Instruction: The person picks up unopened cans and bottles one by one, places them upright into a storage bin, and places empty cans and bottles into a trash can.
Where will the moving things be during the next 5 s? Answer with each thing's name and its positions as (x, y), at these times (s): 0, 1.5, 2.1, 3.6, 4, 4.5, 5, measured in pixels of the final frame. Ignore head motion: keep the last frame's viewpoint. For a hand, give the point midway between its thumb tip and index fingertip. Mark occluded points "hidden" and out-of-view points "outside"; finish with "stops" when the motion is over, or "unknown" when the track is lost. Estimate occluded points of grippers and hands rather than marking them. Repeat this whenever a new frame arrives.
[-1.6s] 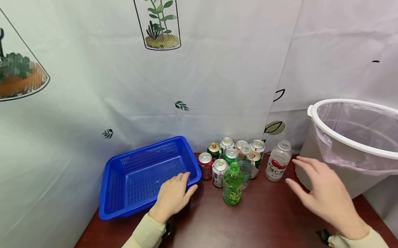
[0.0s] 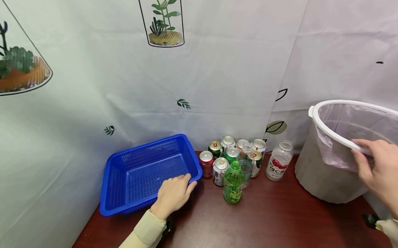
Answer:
white trash can with pink liner: (351, 151) (342, 162) stops
clear bottle with red and white label: (279, 161) (279, 161) (279, 161) (272, 164) stops
right hand: (358, 146) (342, 165) (271, 173) (271, 147) (269, 150) (270, 160) (272, 159)

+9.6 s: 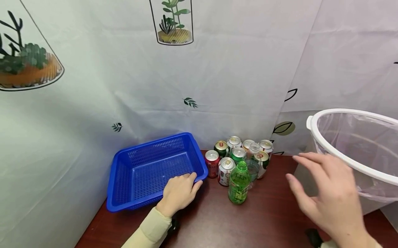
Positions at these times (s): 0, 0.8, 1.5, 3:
green plastic bottle: (239, 183) (239, 183) (238, 183) (246, 188)
right hand: (293, 167) (244, 174) (237, 177) (245, 183)

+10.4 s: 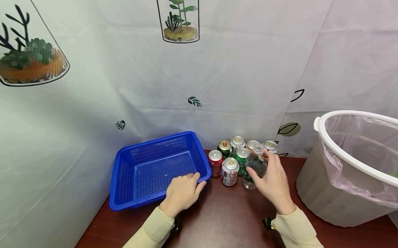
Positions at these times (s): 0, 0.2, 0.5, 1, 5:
right hand: (256, 161) (255, 162) (257, 163) (263, 166) unknown

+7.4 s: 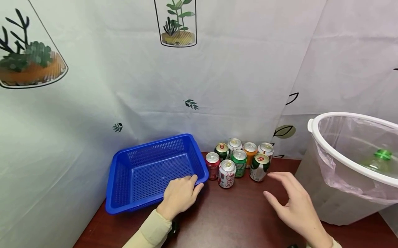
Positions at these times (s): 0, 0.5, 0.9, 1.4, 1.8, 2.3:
right hand: (266, 186) (256, 190) (243, 182) (228, 174) (223, 174) (223, 174)

